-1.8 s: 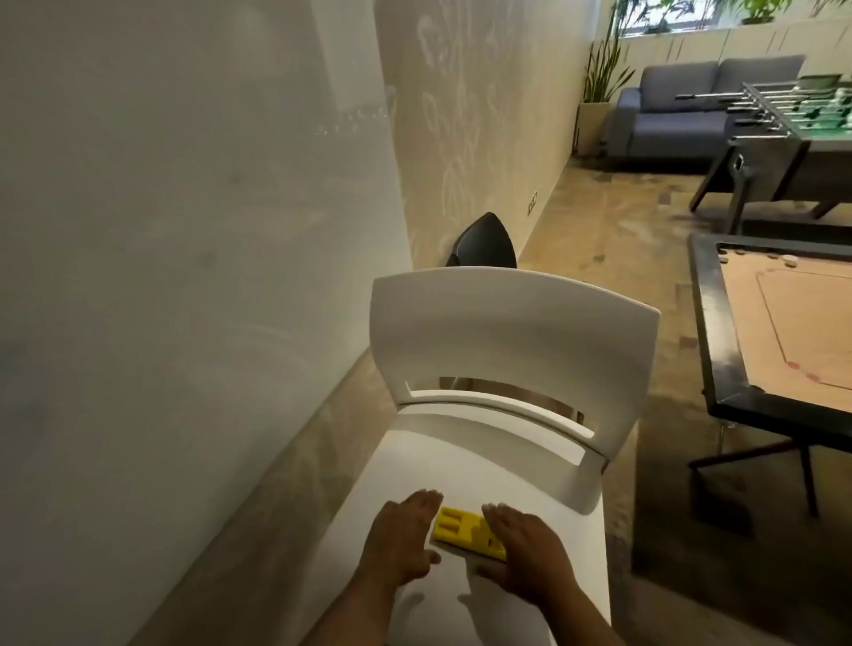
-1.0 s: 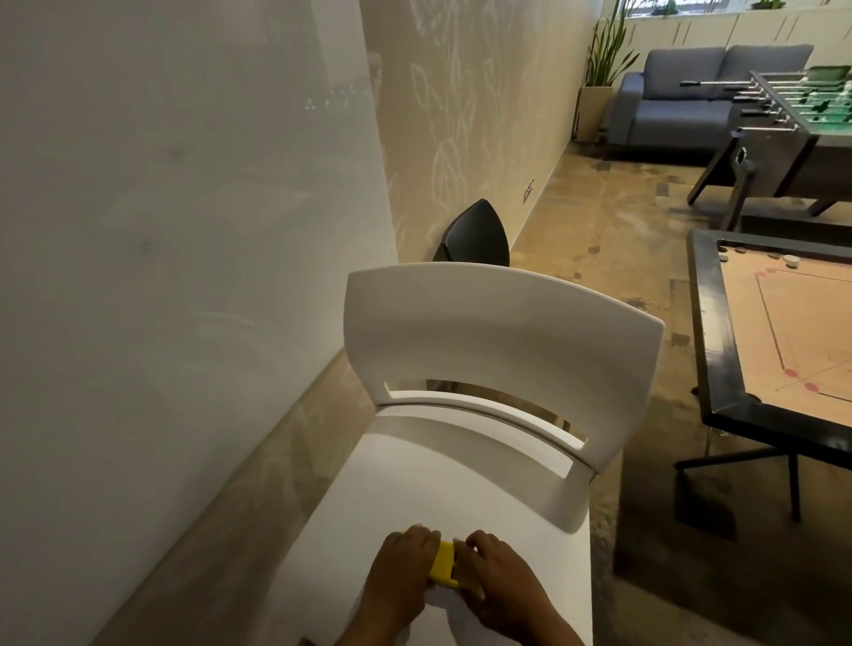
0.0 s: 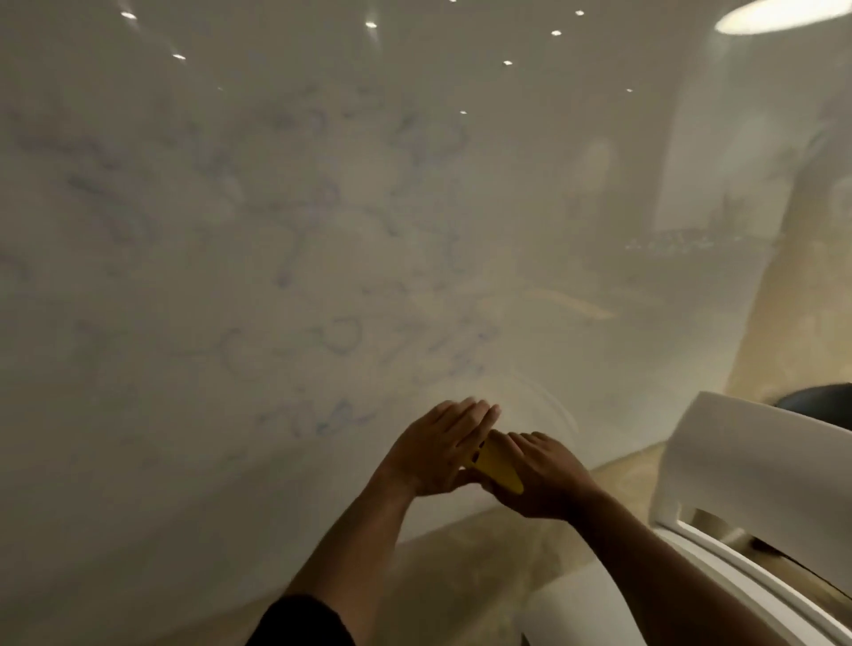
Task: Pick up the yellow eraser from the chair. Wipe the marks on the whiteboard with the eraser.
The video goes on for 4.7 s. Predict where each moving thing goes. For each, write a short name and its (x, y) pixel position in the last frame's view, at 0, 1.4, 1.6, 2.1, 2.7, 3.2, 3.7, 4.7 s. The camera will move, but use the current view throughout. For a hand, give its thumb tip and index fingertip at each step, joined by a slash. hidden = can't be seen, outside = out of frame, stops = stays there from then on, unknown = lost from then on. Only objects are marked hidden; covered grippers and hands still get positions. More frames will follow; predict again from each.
yellow whiteboard eraser: (495, 462) outside outside outside (13, 179) (84, 117) (115, 202) (229, 144)
left hand: (492, 472)/(487, 404) outside outside outside outside outside outside (12, 182)/outside
right hand: (478, 476)/(484, 434) outside outside (0, 164)/outside (34, 205)/outside (114, 149)/(61, 91) (163, 174)/(105, 144) (260, 167)/(214, 132)

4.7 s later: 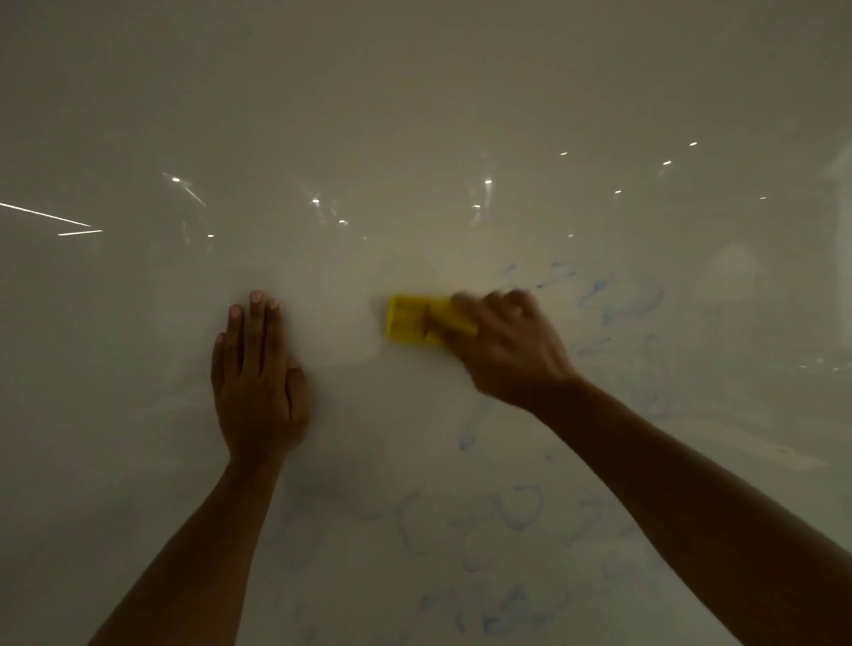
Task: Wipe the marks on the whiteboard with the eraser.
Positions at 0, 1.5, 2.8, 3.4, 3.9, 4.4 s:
yellow whiteboard eraser: (442, 322) (386, 462) (626, 314) (612, 330) (511, 394) (568, 424)
left hand: (279, 361)/(257, 306) (316, 332)/(320, 281) (401, 341)/(401, 287) (405, 344)/(404, 291) (403, 349)/(404, 298) (404, 357)/(403, 305)
right hand: (463, 338)/(432, 314) (391, 478)/(365, 453) (648, 322)/(660, 280) (585, 370)/(591, 337) (517, 422)/(505, 386) (575, 459)/(562, 435)

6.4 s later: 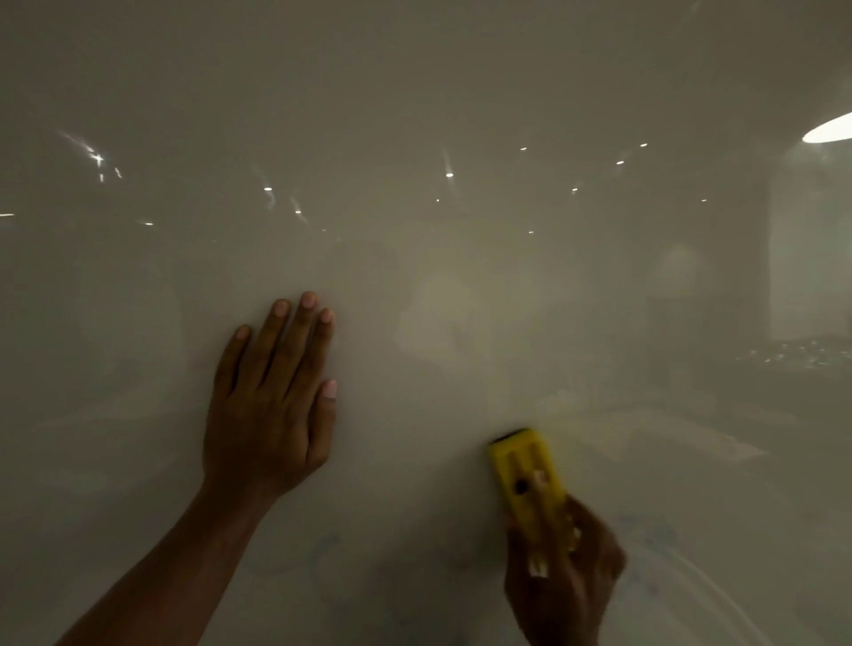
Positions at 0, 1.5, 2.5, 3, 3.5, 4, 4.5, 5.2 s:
yellow whiteboard eraser: (532, 489) (133, 597) outside outside outside outside (309, 570) (462, 455)
left hand: (319, 377)/(312, 311) (40, 493)/(28, 421) (12, 545)/outside (13, 549)/outside (92, 572)/(54, 504) (123, 578)/(95, 513) (194, 471)/(171, 403) (257, 446)/(232, 384)
right hand: (519, 498)/(532, 451) (142, 612)/(95, 596) outside outside outside outside (302, 587)/(302, 580) (473, 463)/(476, 449)

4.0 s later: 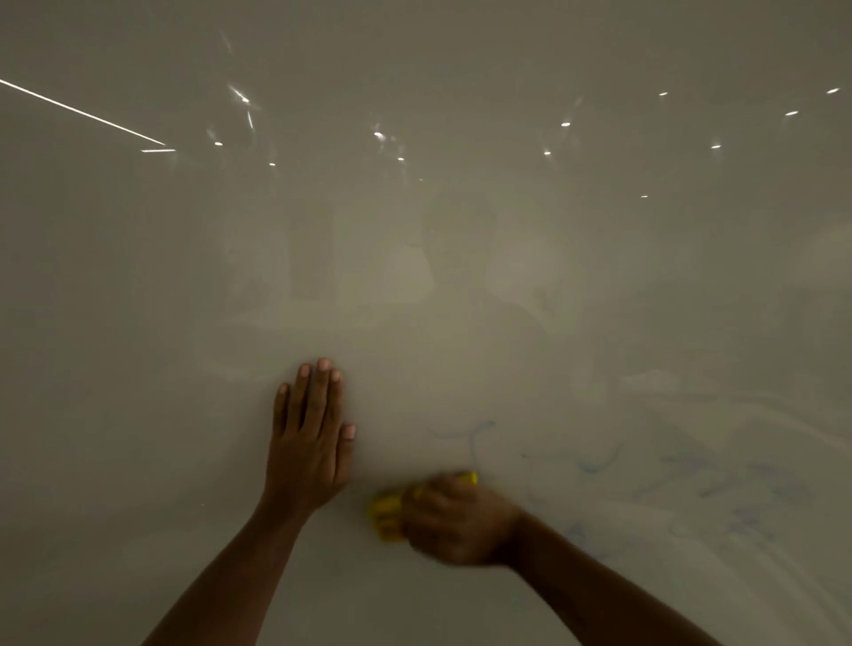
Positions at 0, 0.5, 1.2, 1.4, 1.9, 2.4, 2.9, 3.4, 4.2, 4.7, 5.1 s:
yellow whiteboard eraser: (423, 509) (479, 438) (617, 375) (536, 489) (590, 472) (538, 523) (503, 550) (483, 521) (548, 509) (573, 535) (578, 529)
left hand: (343, 415)/(325, 368) (400, 349)/(389, 295) (448, 339)/(436, 286) (449, 339)/(436, 287) (454, 340)/(435, 289) (474, 365)/(468, 310) (471, 365)/(463, 313) (469, 370)/(461, 320) stops
right hand: (418, 510)/(423, 513) (474, 447)/(473, 443) (626, 383)/(632, 372) (563, 476)/(553, 466) (585, 478)/(570, 464) (549, 517)/(537, 502) (500, 566)/(489, 555) (474, 534)/(459, 526) (548, 513)/(543, 495) (569, 553)/(555, 540) (574, 550)/(568, 541)

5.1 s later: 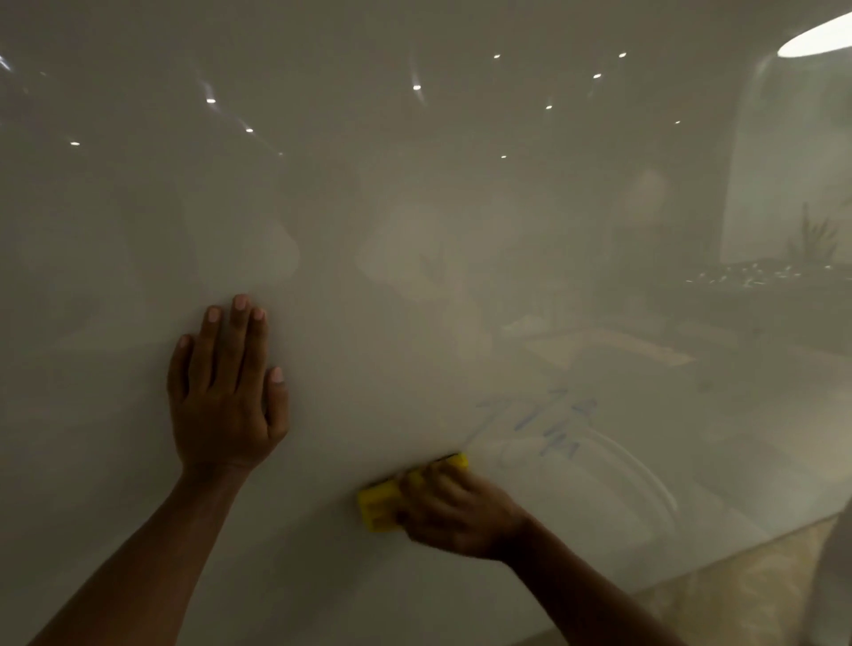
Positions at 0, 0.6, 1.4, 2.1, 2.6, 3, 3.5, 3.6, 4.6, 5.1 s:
yellow whiteboard eraser: (414, 493) (473, 363) (507, 368) (463, 464) (505, 417) (494, 432) (493, 451) (498, 427) (485, 453) (458, 430)
left hand: (263, 369)/(238, 314) (266, 369)/(242, 315) (373, 340)/(379, 280) (413, 342)/(418, 285) (423, 351)/(432, 297) stops
right hand: (413, 514)/(404, 507) (468, 379)/(469, 351) (499, 386)/(502, 360) (467, 477)/(457, 465) (502, 435)/(502, 409) (502, 451)/(490, 433) (497, 467)/(480, 452) (505, 443)/(495, 424) (487, 466)/(479, 445) (477, 441)/(469, 425)

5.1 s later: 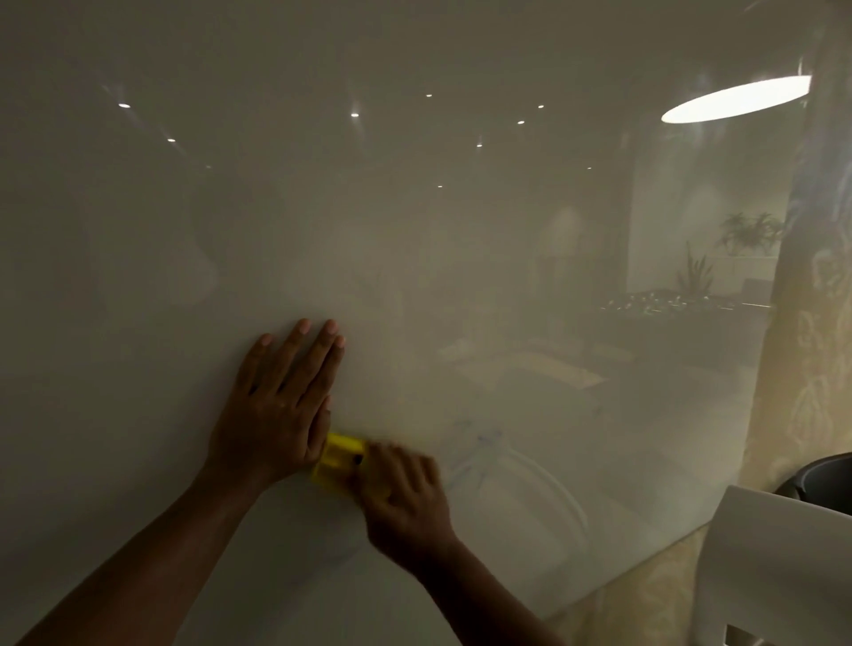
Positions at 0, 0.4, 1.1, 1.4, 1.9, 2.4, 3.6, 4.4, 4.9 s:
yellow whiteboard eraser: (359, 469) (370, 516) (394, 484) (317, 553) (369, 449) (431, 420) (327, 540) (357, 529) (395, 455)
left hand: (321, 391)/(326, 331) (319, 391)/(326, 335) (279, 453)/(311, 406) (264, 438)/(278, 380) stops
right hand: (380, 480)/(371, 464) (383, 523)/(364, 513) (411, 490)/(417, 457) (342, 552)/(325, 530) (366, 473)/(363, 441) (427, 440)/(430, 412) (337, 555)/(315, 548) (366, 541)/(344, 531) (401, 472)/(390, 449)

